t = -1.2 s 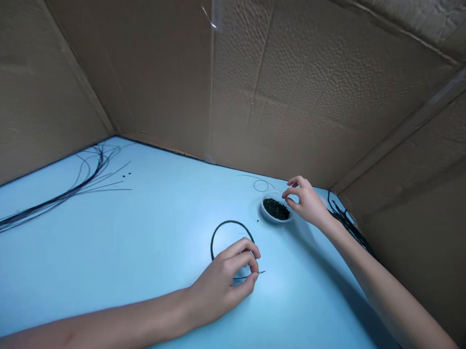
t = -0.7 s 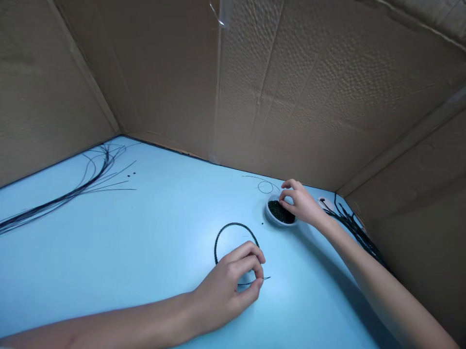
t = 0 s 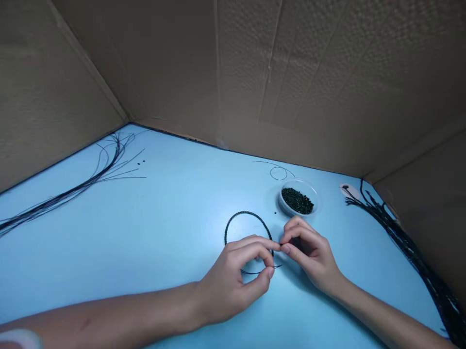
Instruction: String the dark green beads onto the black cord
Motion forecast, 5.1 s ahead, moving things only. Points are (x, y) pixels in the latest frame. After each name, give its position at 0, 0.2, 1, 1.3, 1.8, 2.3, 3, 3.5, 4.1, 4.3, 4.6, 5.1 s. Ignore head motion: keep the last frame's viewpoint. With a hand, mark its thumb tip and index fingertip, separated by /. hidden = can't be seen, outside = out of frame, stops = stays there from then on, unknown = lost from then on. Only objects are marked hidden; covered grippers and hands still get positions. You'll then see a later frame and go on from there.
small dark green bead: (280, 244) (282, 244) (282, 253) (282, 257) (282, 259) (282, 258) (283, 258) (280, 259) stops
right hand: (283, 244)/(283, 248) (285, 243)/(281, 246) (283, 250)/(282, 255) (284, 256)/(282, 259) (283, 257)/(280, 260) (283, 256)/(281, 260) (283, 257)/(281, 260) (282, 257)/(280, 260) (282, 262)/(278, 265) (280, 265)/(277, 266) (279, 263)/(276, 264) (281, 260)/(277, 264)

